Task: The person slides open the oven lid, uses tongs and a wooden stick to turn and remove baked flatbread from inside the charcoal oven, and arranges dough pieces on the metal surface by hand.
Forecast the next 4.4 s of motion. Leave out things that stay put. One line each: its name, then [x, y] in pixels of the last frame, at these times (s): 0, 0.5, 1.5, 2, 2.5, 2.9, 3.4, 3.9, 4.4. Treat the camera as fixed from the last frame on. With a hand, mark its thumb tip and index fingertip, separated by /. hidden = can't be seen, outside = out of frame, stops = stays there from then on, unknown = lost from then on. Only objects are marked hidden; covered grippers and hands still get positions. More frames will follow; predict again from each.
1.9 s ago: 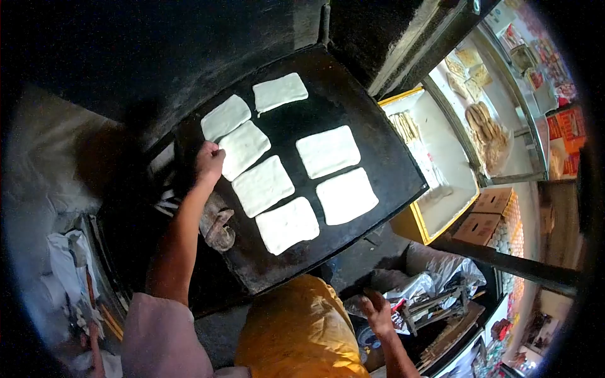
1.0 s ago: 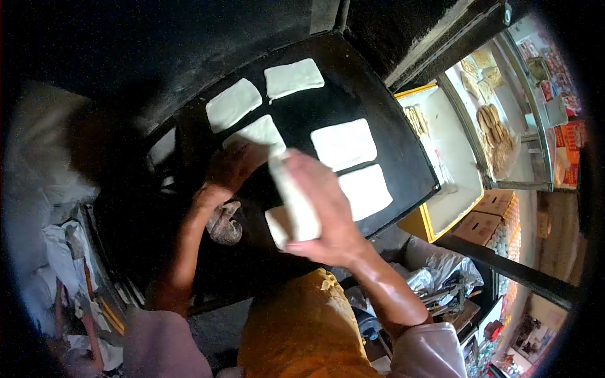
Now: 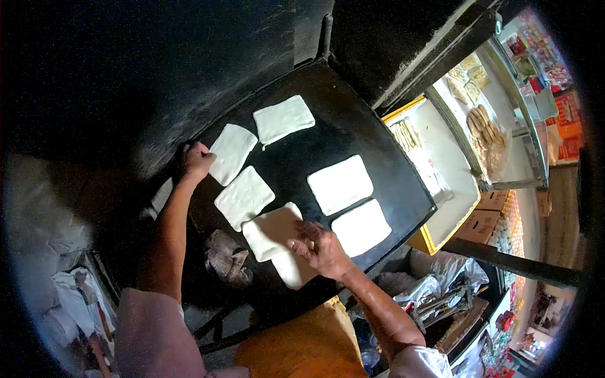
white rectangular dough piece: [284, 119] [284, 119] [284, 119] [288, 119] [295, 156] [249, 125] stops
white rectangular dough piece: [231, 153] [245, 145] [294, 158] stops
white rectangular dough piece: [244, 198] [244, 198] [225, 171] [233, 170] [222, 169] [211, 174] [209, 182] stops
white rectangular dough piece: [340, 184] [340, 184] [340, 184] [340, 184] [340, 184] [340, 184] [340, 184] [340, 184] [397, 211]
left hand: [213, 159]/[205, 149] [244, 178]/[241, 164] [233, 173]/[235, 157] [271, 119]/[264, 112] [234, 195]/[227, 171] [222, 191]/[214, 169] [292, 197]/[291, 193] [337, 171]/[334, 168] [305, 244]/[304, 225]
right hand: [292, 246]/[298, 229] [287, 181]/[281, 177] [308, 186]/[299, 168] [298, 192]/[304, 172] [317, 133]/[297, 137] [259, 153]/[260, 122] [345, 198]/[347, 182] [365, 217]/[370, 204] [447, 212]/[410, 202]

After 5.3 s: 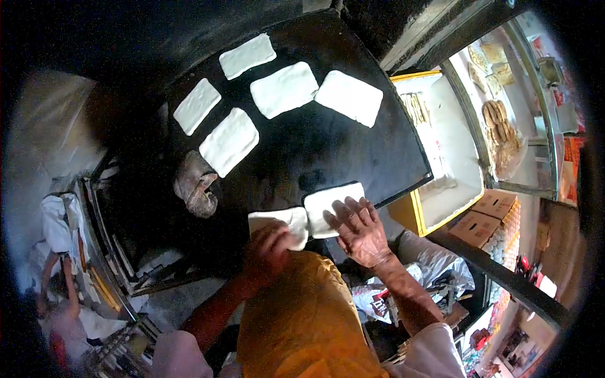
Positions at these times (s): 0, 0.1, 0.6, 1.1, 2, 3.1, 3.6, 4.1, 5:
white rectangular dough piece: [229, 142] [229, 142] [229, 142] [225, 134] [220, 143] [210, 137] [222, 146] stops
white rectangular dough piece: [279, 228] [277, 217] [258, 200] [268, 202] stops
white rectangular dough piece: [349, 97] [349, 97] [349, 97] [345, 92] [360, 102] [352, 87] stops
white rectangular dough piece: [334, 208] [333, 207] [363, 194] [339, 189] stops
left hand: [290, 248]/[290, 232] [261, 230]/[263, 220] [264, 228]/[264, 207] [233, 167]/[229, 142] [225, 148]/[214, 129] [262, 145]/[252, 110] [223, 153]/[214, 126] [254, 208]/[246, 169] [221, 308]/[218, 305]
right hand: [343, 234]/[332, 212] [343, 232]/[337, 218] [375, 225]/[369, 203] [333, 141]/[340, 106] [333, 138]/[351, 108] [321, 121]/[340, 94] [317, 218]/[332, 187] [308, 226]/[329, 191] [335, 349]/[334, 351]

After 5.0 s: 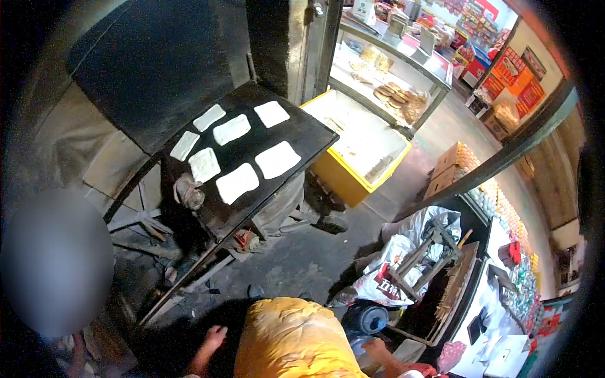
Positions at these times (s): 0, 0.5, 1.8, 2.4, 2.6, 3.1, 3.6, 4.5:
long wooden tongs: hidden hidden [314, 353] [301, 347] [299, 343] [325, 365] [307, 375] [297, 213]
left hand: [226, 329]/[224, 330] [166, 320]/[163, 313] [203, 353]/[204, 354] [208, 369]/[209, 367] [208, 371]/[208, 368] [203, 370]/[201, 368] [194, 349]/[195, 349] [242, 240]/[239, 228]
right hand: [364, 342]/[366, 347] [307, 327]/[311, 328] [305, 360]/[308, 359] [307, 361]/[307, 359] [304, 360]/[307, 358] outside/[332, 377] outside [300, 239]/[314, 230]

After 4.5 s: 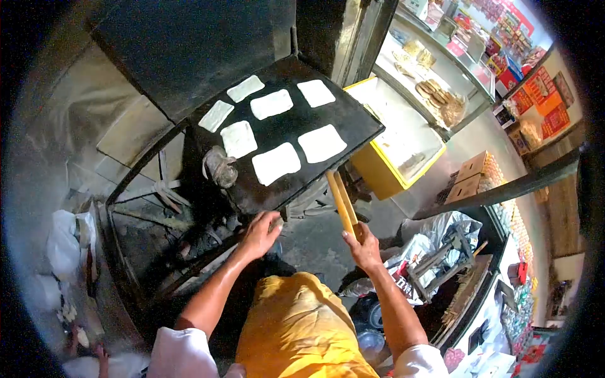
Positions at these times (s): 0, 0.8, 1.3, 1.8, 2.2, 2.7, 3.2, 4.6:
white rectangular dough piece: [271, 104] [271, 104] [271, 104] [279, 88] stops
long wooden tongs: [343, 205] [327, 202] [332, 235] [325, 273] [317, 271] [323, 199] [316, 254] [344, 321]
left hand: [280, 228]/[277, 214] [244, 160]/[242, 149] [237, 127]/[236, 111] [286, 103]/[278, 88] [256, 94]/[247, 84] [261, 189]/[271, 160] [249, 254]/[242, 258] [191, 306]/[196, 316]
right hand: [345, 233]/[357, 224] [319, 228]/[332, 222] [320, 258]/[333, 254] [304, 288]/[324, 294] [299, 285]/[318, 290] [312, 223]/[332, 218] [312, 277]/[325, 269] [341, 336]/[347, 341]

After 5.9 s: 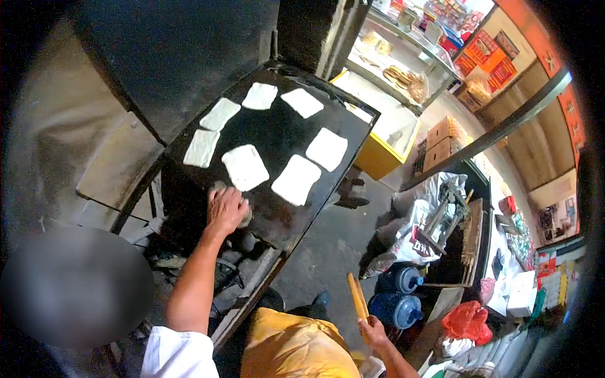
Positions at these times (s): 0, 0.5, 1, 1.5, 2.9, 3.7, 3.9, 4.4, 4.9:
black metal griddle lid: [264, 153] [218, 204] [190, 248] stops
crumpled gray-brown rag: [230, 204] [176, 273] [152, 317] [152, 317] hidden hidden hidden hidden hidden
long wooden tongs: [358, 298] [371, 289] [406, 268] [379, 183] [360, 77] [309, 85] [298, 93] [370, 73] [291, 84]
browned baked flatbread: hidden [260, 108] [260, 108] [260, 108] [334, 72] hidden hidden hidden hidden
browned baked flatbread: hidden [279, 103] [279, 103] [279, 103] [279, 103] [279, 103] [279, 103] [341, 74] hidden
left hand: [245, 201]/[238, 198] [185, 279]/[181, 275] [203, 358]/[208, 365] [287, 348]/[288, 348] [308, 290]/[309, 285] [303, 297]/[302, 292] [311, 310]/[311, 306] [307, 285]/[305, 283] [304, 293]/[303, 289]
right hand: [358, 321]/[362, 319] [372, 306]/[371, 309] [406, 284]/[405, 289] [392, 207]/[387, 197] [384, 81]/[378, 66] [327, 91]/[328, 80] [308, 93]/[308, 85] [388, 79]/[386, 68] [312, 87]/[307, 79]

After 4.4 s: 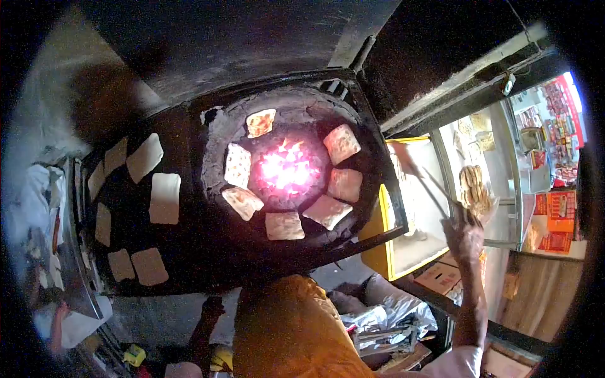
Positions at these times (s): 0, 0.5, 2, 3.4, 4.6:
long wooden tongs: [433, 191] [324, 131] [364, 157] [278, 244] [274, 239]
left hand: [218, 302]/[220, 298] [208, 308]/[211, 304] [207, 309]/[210, 304] [216, 296]/[217, 294] [205, 307]/[210, 305]
right hand: [445, 219]/[456, 202] [345, 154]/[351, 138] [369, 173]/[375, 157] [291, 249]/[280, 264] [281, 259]/[276, 271]

